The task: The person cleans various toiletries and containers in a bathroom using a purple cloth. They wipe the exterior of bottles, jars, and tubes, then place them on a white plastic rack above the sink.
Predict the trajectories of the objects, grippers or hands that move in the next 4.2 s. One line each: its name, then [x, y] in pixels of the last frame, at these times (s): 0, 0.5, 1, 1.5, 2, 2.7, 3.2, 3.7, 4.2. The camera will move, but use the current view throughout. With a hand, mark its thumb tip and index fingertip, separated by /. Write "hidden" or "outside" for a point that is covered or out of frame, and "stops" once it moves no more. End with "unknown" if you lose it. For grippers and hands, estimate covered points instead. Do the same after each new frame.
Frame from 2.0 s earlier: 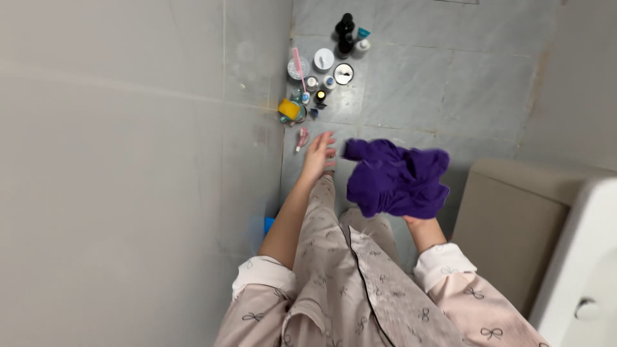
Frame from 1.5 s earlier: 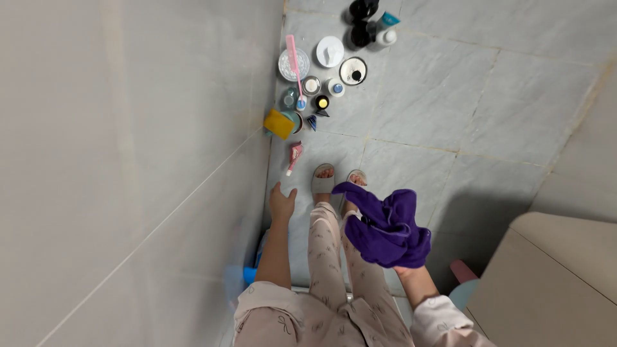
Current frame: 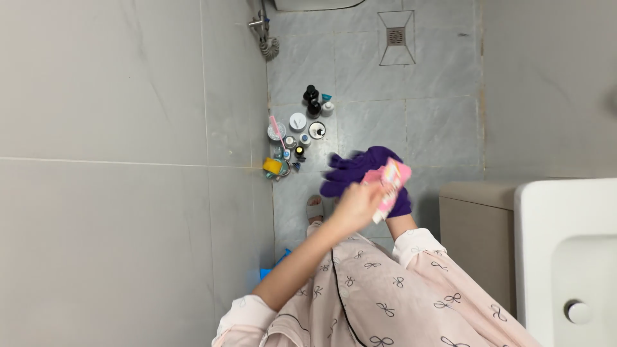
purple cloth: [359, 172] [379, 159] [375, 132] [385, 117] [392, 112] [372, 74] [396, 129] [356, 195] [474, 224]
pink salt scrub pouch: [388, 186] [321, 127] [330, 127] [326, 127] [304, 100] [344, 131] [360, 112] [389, 124] [484, 168]
left hand: [380, 189]/[381, 190] [341, 144]/[335, 130] [326, 122]/[336, 116] [325, 121]/[329, 114] [330, 120]/[327, 110] [352, 131]/[350, 118] [351, 122]/[357, 117] [378, 133]/[374, 133] [464, 174]/[462, 163]
right hand: [371, 161]/[365, 160] [349, 144]/[360, 122] [378, 115]/[368, 115] [407, 105]/[382, 99] [377, 134]/[376, 113] [354, 103]/[360, 81] [402, 126]/[371, 116] [400, 164]/[384, 170] [525, 228]/[519, 222]

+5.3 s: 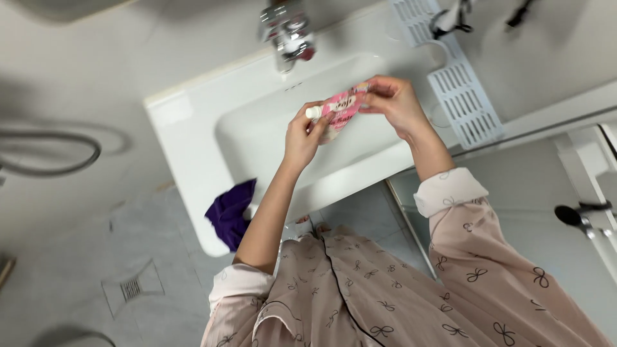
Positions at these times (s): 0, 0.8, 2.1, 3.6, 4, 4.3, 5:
pink salt scrub pouch: [340, 108] [405, 28] [403, 25] hidden hidden hidden hidden
left hand: [328, 114]/[326, 106] [409, 56]/[383, 19] [400, 45]/[390, 28] [269, 216]/[260, 204] [238, 337]/[225, 334] outside [257, 324]/[253, 326]
right hand: [361, 95]/[358, 90] [413, 42]/[433, 19] [391, 44]/[403, 22] [281, 210]/[272, 198] [230, 317]/[220, 313] [237, 334]/[226, 334] [240, 304]/[229, 307]

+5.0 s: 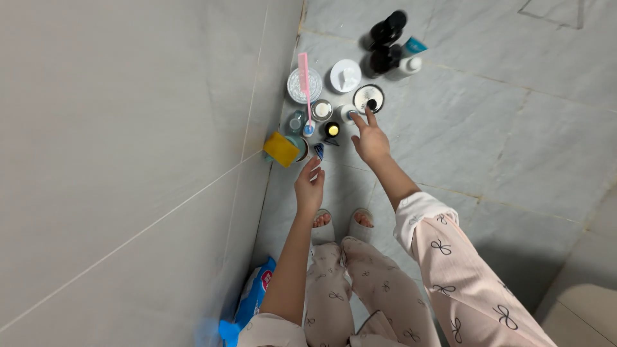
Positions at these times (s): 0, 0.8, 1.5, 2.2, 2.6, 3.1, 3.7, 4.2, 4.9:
white bottle with blue cap: [348, 114] [371, 165] [372, 175] [376, 172] [397, 195] outside outside outside outside
pair of dark squeeze tubes: [323, 147] [323, 147] [328, 147] [329, 145] [325, 158] outside outside outside hidden
left hand: [321, 170]/[315, 156] [316, 160]/[316, 143] [320, 160]/[319, 144] [319, 159]/[321, 153] [317, 172]/[317, 166] [516, 329]/[518, 304] outside outside outside
right hand: [355, 139]/[353, 115] [380, 181]/[378, 173] [379, 190]/[376, 182] [384, 192]/[383, 183] [399, 213]/[401, 203] outside outside outside outside

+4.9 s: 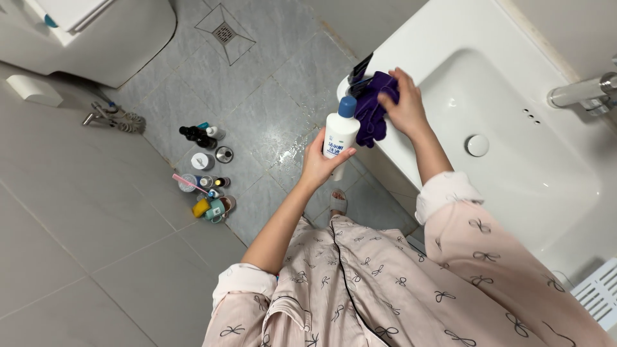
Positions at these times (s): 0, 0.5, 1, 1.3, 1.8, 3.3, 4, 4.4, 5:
purple cloth: [374, 106] [380, 129] [318, 138] [311, 118] [287, 102] [278, 155] [269, 104] [291, 167] [292, 119]
white bottle with blue cap: [340, 137] [335, 138] [312, 175] [298, 152] [293, 144] [252, 120] [246, 111] [254, 125] [277, 118]
left hand: [355, 152]/[341, 132] [346, 160]/[328, 140] [325, 174]/[312, 147] [319, 161]/[297, 146] [313, 159]/[291, 147] [267, 126]/[239, 115] [230, 122]/[242, 94] [216, 141]/[256, 104] [282, 131]/[274, 116]
right hand: [379, 98]/[391, 68] [368, 135]/[385, 109] [310, 134]/[315, 101] [316, 89]/[313, 69] [290, 92]/[286, 77] [299, 118]/[279, 123] [270, 106]/[264, 90] [305, 113]/[279, 121] [289, 131]/[300, 89]

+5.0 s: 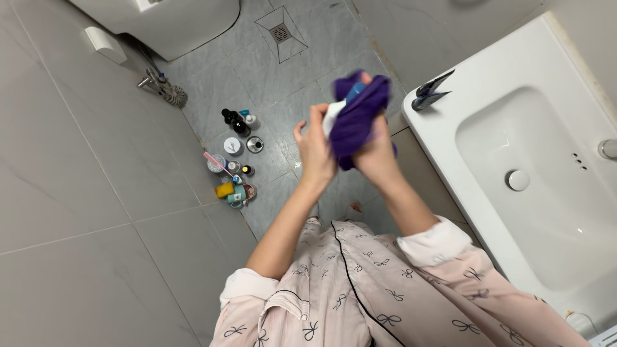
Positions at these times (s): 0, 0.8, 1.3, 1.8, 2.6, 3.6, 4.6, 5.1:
purple cloth: [359, 116] [409, 123] [371, 132] [354, 191] [404, 169] stops
white bottle with blue cap: [337, 114] [358, 159] [357, 159] [382, 136] [422, 145] outside outside outside
left hand: [342, 126]/[333, 111] [338, 126]/[364, 135] [351, 133]/[359, 139] [353, 119]/[378, 120] [422, 137]/[424, 120] outside outside outside
right hand: [347, 128]/[369, 90] [415, 103]/[397, 93] [387, 122]/[377, 111] [379, 153]/[370, 146] [445, 150]/[433, 139] [595, 278]/outside [571, 272]/[582, 271] [609, 227]/outside

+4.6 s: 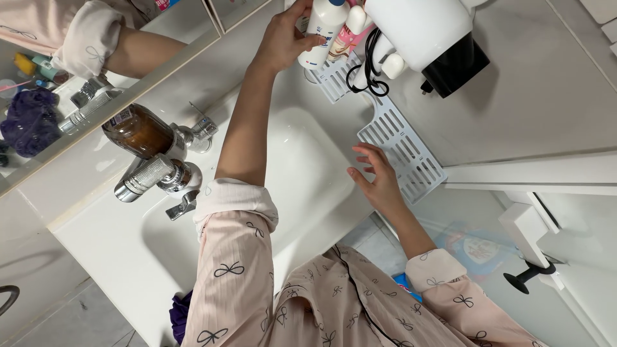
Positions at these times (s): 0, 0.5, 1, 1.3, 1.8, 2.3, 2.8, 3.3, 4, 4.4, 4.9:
white bottle with blue cap: [323, 31] [325, 23] [331, 6] [323, 7] [309, 7] [311, 17] [311, 17] hidden hidden hidden hidden
left hand: [322, 42]/[317, 4] [313, 37]/[302, 6] [318, 48]/[304, 16] [312, 49]/[298, 17] [306, 48]/[286, 14] [309, 60]/[282, 33] [260, 225]/[256, 211] outside outside [229, 335]/[219, 337] [216, 345]/outside
right hand: [348, 169]/[354, 148] [321, 59]/[333, 34] [324, 44]/[347, 14] [320, 33]/[349, 2] [319, 67]/[335, 39] [319, 89]/[335, 58] [280, 225]/[269, 203] outside outside outside outside

